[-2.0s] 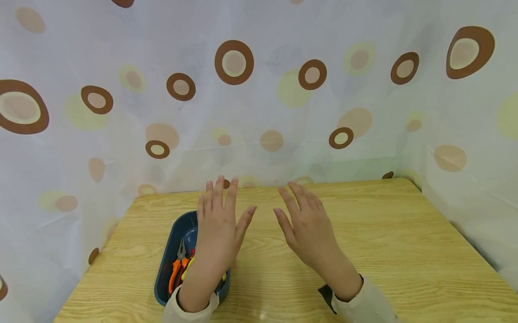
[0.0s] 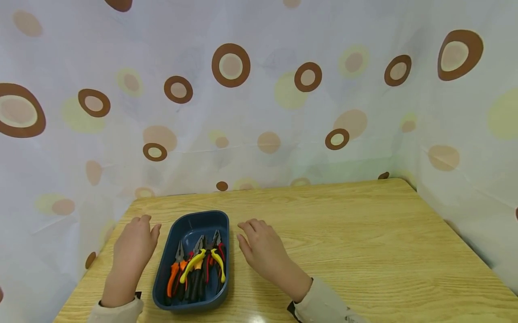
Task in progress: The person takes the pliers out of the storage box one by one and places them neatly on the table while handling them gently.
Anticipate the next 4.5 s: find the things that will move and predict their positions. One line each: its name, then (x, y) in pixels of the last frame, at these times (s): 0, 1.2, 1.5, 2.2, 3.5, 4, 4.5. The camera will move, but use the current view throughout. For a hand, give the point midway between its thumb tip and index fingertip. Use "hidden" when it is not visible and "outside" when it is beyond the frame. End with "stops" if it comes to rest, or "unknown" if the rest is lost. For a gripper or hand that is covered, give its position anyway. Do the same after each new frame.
yellow and black long-nose pliers: (208, 254) (208, 254) (208, 254) (208, 254) (208, 254) (190, 259) (189, 260)
right hand: (245, 229) (239, 235) (238, 236) (230, 239) (206, 250) (202, 262) (201, 261)

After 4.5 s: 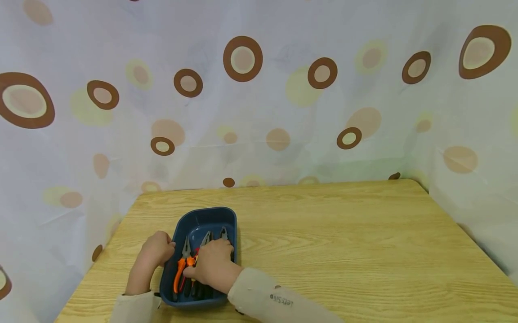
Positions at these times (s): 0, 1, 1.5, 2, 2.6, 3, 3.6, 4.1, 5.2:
yellow and black long-nose pliers: (197, 258) (203, 255) (206, 252) (208, 242) (221, 237) (235, 231) (251, 234) (257, 239) (257, 249)
right hand: (207, 258) (208, 261) (208, 257) (207, 249) (221, 241) (234, 233) (247, 236) (254, 242) (253, 251)

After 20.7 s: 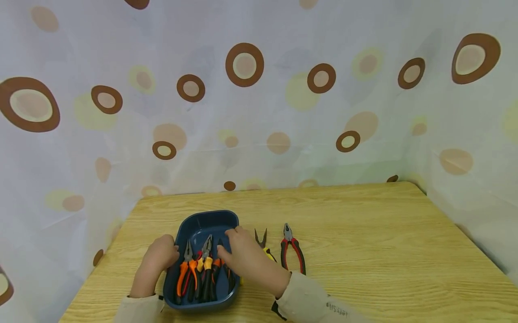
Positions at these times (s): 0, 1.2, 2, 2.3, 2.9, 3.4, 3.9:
black and orange long-nose pliers: (219, 264) (221, 250) (221, 248) (219, 248) (216, 247) (213, 247) (216, 240)
right hand: (229, 238) (225, 261) (223, 261) (222, 260) (218, 261) (218, 257) (223, 239)

